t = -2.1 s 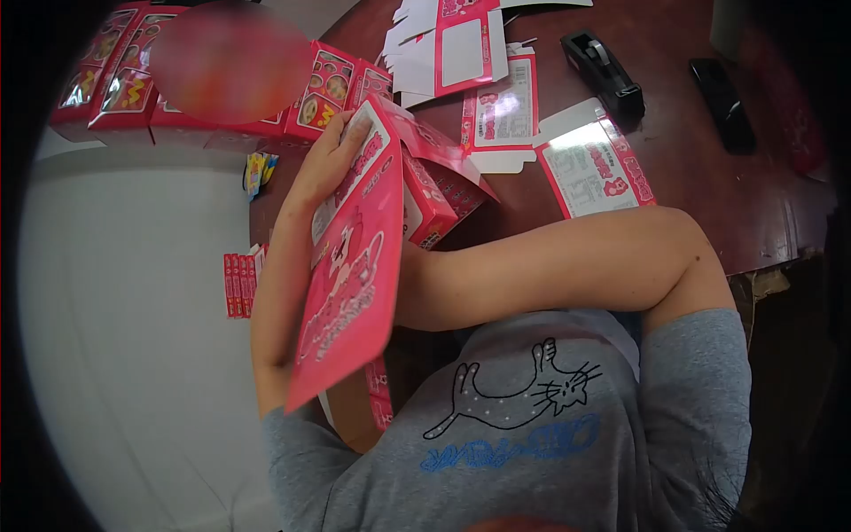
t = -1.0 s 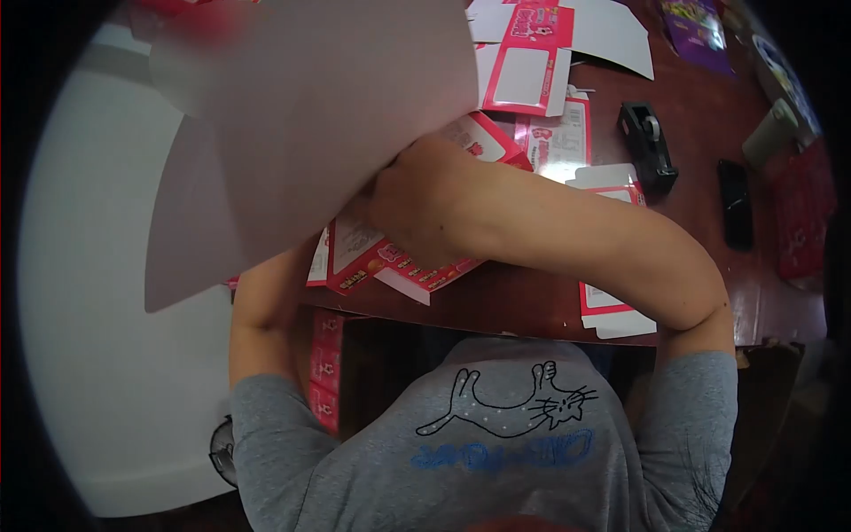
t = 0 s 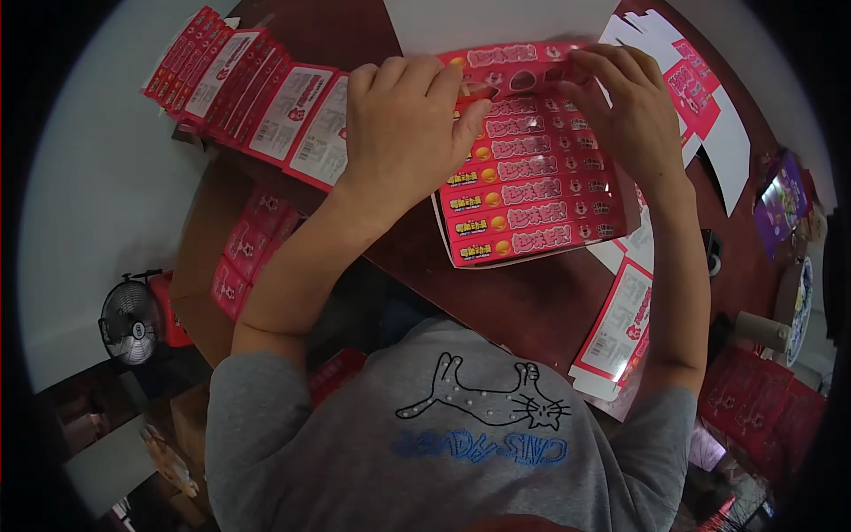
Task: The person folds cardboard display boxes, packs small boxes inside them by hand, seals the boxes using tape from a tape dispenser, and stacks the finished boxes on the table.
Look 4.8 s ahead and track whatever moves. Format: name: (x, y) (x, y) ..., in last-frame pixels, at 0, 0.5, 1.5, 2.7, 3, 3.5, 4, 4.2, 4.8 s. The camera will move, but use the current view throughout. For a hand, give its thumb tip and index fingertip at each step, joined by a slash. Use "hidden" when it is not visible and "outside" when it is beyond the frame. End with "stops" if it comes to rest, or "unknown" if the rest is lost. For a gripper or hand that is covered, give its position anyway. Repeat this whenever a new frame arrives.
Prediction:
pink bear display box: (532, 160) (520, 167) (519, 193) (524, 183) (548, 202) (560, 221) (561, 219) (558, 214) (561, 202)
bunch of small pink snack boxes: (516, 77) (509, 116) hidden hidden hidden hidden hidden hidden hidden
left hand: (478, 115)/(455, 78) (435, 165)/(427, 109) (476, 263)/(477, 165) (514, 275)/(529, 264) (553, 273)/(567, 263) (556, 273)/(574, 263) (571, 266)/(582, 256) (577, 271)/(593, 264) (543, 289)/(571, 260)
right hand: (577, 77)/(582, 44) (578, 119)/(572, 92) (575, 271)/(578, 167) (592, 271)/(598, 256) (640, 283)/(666, 269) (705, 297)/(698, 291) (682, 318)/(683, 315) (651, 316)/(657, 296) (621, 294)/(635, 285)

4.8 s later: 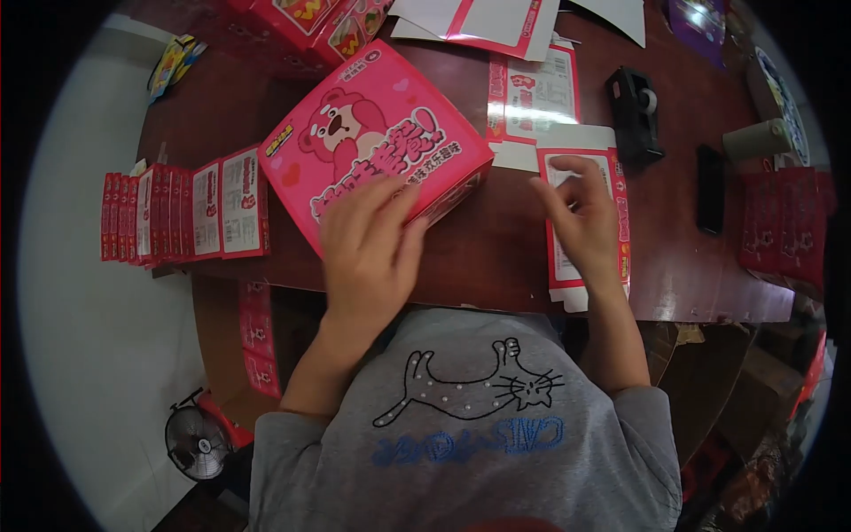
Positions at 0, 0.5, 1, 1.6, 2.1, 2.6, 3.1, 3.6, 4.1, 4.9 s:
pink bear display box: (376, 146) (386, 150) (370, 147) (360, 152) (329, 166) (325, 167) (303, 211) (242, 139) stops
short stack of small pink snack boxes: (242, 202) (242, 202) (242, 202) (242, 202) (253, 193) (195, 208) (216, 217) (208, 234) (209, 242) (209, 242)
left hand: (420, 233)/(415, 188) (370, 248)/(361, 227) (367, 252)/(358, 241) (363, 263)/(351, 243) (234, 191)/(199, 202) (228, 239)/(173, 229) (239, 256)/(196, 233) (221, 262)/(180, 253) (254, 216)/(199, 186) (570, 84)/outside
right hand: (537, 186)/(553, 168) (659, 138)/(653, 136) (558, 194)/(553, 175) (401, 244)/(429, 226) (349, 281)/(325, 207) (352, 268)/(332, 208) (359, 312)/(310, 279) (313, 96)/(302, 39) (492, 45)/(485, 28) unknown

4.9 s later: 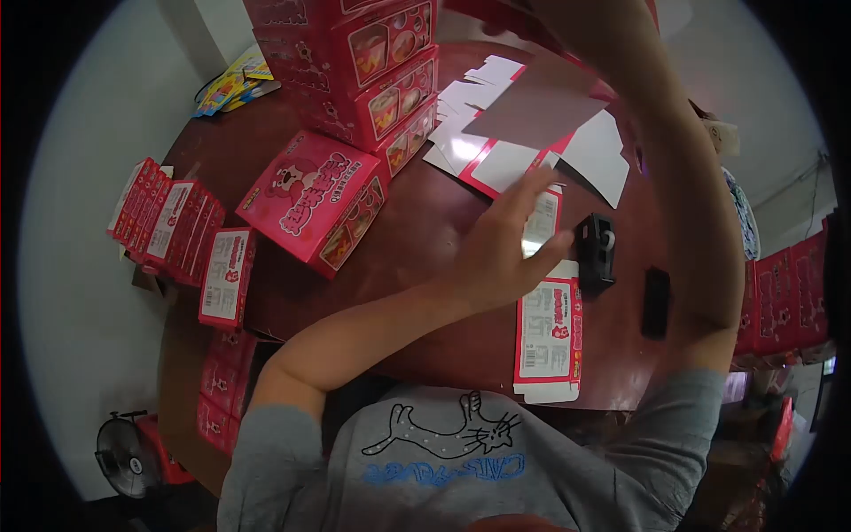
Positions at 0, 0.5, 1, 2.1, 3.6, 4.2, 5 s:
pink bear display box: (545, 60) (563, 157) (449, 278) (457, 281) (576, 235) (443, 245) (235, 263)
left hand: (554, 235)/(539, 175) (442, 83)/(429, 82) (318, 252)/(342, 232) (420, 296)/(419, 229) (501, 276)/(506, 245) (271, 299)/(256, 283) (138, 251)/(110, 251)
right hand: outside (778, 190)/(777, 173) (533, 345)/(530, 330) (473, 249)/(494, 175) (760, 218)/(757, 198) (478, 371)/(456, 357) (145, 198)/(125, 172)

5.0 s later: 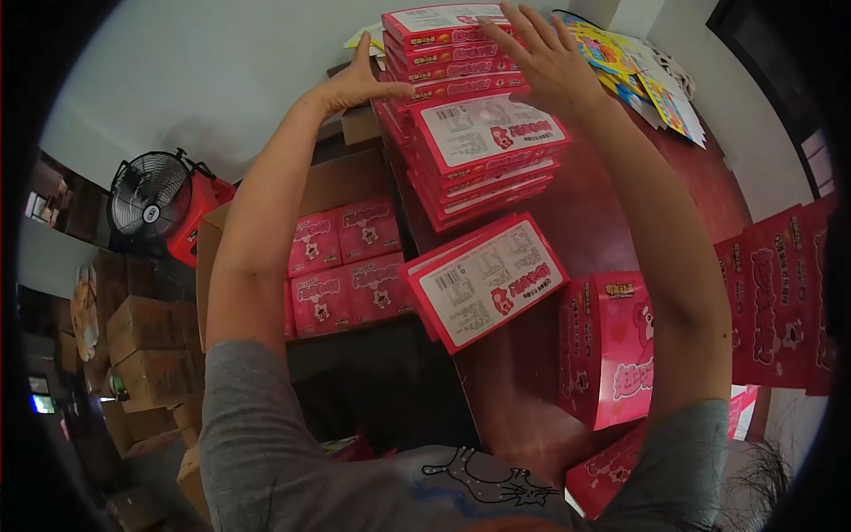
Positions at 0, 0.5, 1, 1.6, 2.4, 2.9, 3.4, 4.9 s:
pink bear display box: (614, 472) (614, 472) (614, 472) (614, 472) (610, 503) (605, 501) (620, 501) (620, 501)
bunch of small pink snack boxes: (449, 47) (450, 44) (536, 374) (541, 479) (634, 515) outside hidden outside
bunch of small pink snack boxes: (489, 137) (489, 137) (489, 137) (489, 137) (489, 137) (489, 137) (490, 138) (524, 484)
left hand: (414, 97)/(363, 38) (434, 89)/(362, 34) (300, 383)/(404, 265) (485, 499)/(525, 397) (627, 487)/(644, 454) (538, 356)/(526, 308) (434, 132)/(424, 149) (462, 416)/(492, 444)
right hand: (499, 62)/(517, 4) (431, 85)/outside (608, 418)/(656, 347) (516, 498)/(566, 456) outside/(662, 507) outside/(662, 487) (544, 110)/(548, 127) (542, 490)/(552, 446)

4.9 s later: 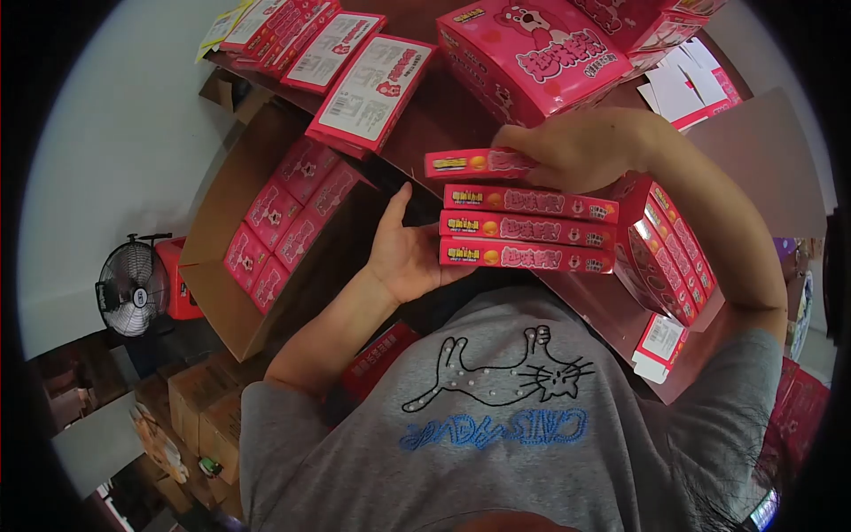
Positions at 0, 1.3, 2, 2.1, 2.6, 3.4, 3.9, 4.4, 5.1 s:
pink bear display box: (672, 246) (672, 246) (671, 194) (673, 176) (670, 175) (626, 138) (620, 189) (618, 209) (619, 205)
bunch of small pink snack boxes: (525, 217) (567, 155) (750, 232) (732, 211) (733, 210) (726, 245) (721, 232) (650, 171) (688, 186)
left hand: (406, 180)/(469, 205) (530, 263)/(575, 195) (778, 119)/(770, 126) (770, 126)/(761, 125) (773, 162)/(758, 145) (742, 146)/(726, 134) (757, 163)/(735, 127) (601, 103)/(597, 96) (659, 211)/(658, 154)
right hand: (528, 187)/(506, 146) (596, 303)/(704, 173) (737, 275)/(798, 310) (715, 241)/(769, 295) (721, 247)/(732, 262) (702, 275)/(729, 262) (728, 272)/(762, 241) (639, 214)/(653, 143) (713, 192)/(716, 172)

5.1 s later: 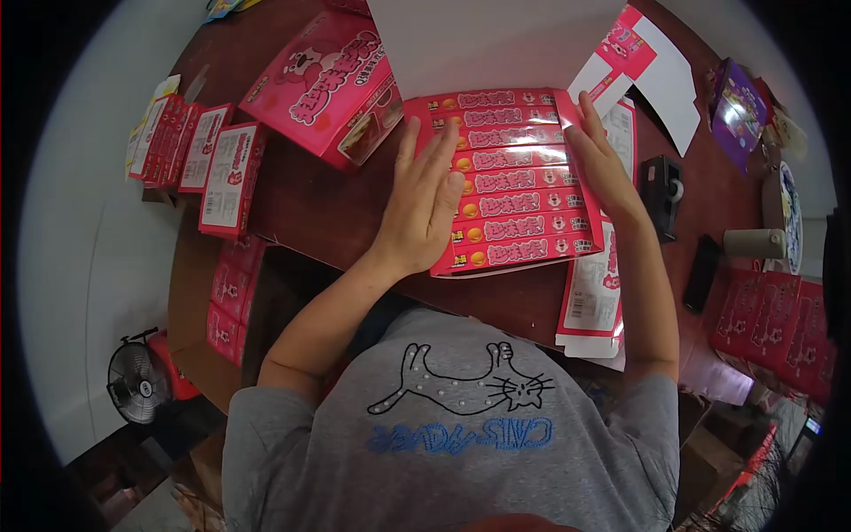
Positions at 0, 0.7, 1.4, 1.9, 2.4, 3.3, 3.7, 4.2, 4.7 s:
pink bear display box: (505, 180) (506, 189) (508, 184) (521, 179) (551, 183) (541, 169) (550, 165) (544, 174) (528, 166)
left hand: (462, 188)/(440, 124) (470, 250)/(477, 184) (473, 279)/(498, 230) (518, 266)/(531, 250) (573, 236)/(585, 225) (579, 226)/(594, 212) (553, 237)/(573, 203) (483, 241)/(495, 204) (466, 243)/(466, 232)
right hand: (571, 123)/(582, 96) (558, 266)/(561, 193) (591, 258)/(578, 238) (584, 252)/(587, 238) (683, 227)/(676, 223) (619, 233)/(635, 200) (626, 244)/(641, 236) (685, 233)/(678, 228) (640, 254)/(640, 241)

